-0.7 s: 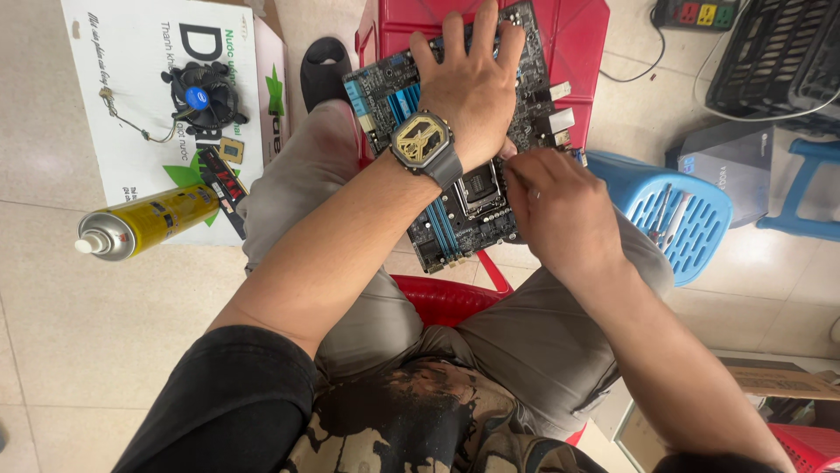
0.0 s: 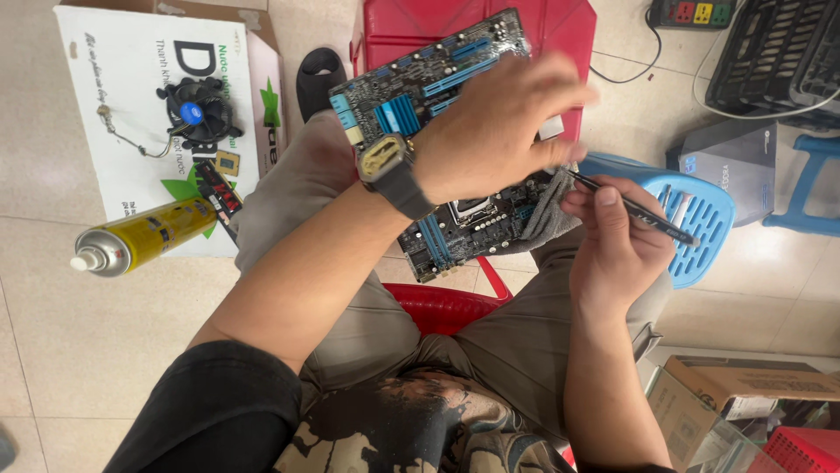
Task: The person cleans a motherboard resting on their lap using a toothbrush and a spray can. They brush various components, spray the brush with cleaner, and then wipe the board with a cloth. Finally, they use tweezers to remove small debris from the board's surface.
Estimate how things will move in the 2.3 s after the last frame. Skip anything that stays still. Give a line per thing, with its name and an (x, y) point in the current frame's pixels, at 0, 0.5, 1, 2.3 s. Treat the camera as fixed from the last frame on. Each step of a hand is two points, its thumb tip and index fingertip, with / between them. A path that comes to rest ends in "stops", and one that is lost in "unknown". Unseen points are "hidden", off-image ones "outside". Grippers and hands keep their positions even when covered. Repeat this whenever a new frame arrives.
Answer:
grey cloth: (547, 210) (568, 216) (601, 199) (599, 207)
black metal tweezers: (635, 210) (660, 200) (701, 213) (672, 221)
left hand: (575, 153)/(577, 104) (617, 159)/(608, 158) (631, 137)/(619, 135) (630, 142)/(609, 146)
right hand: (605, 189)/(601, 181) (659, 192)/(645, 179) (688, 207)/(689, 182) (644, 206)/(654, 192)

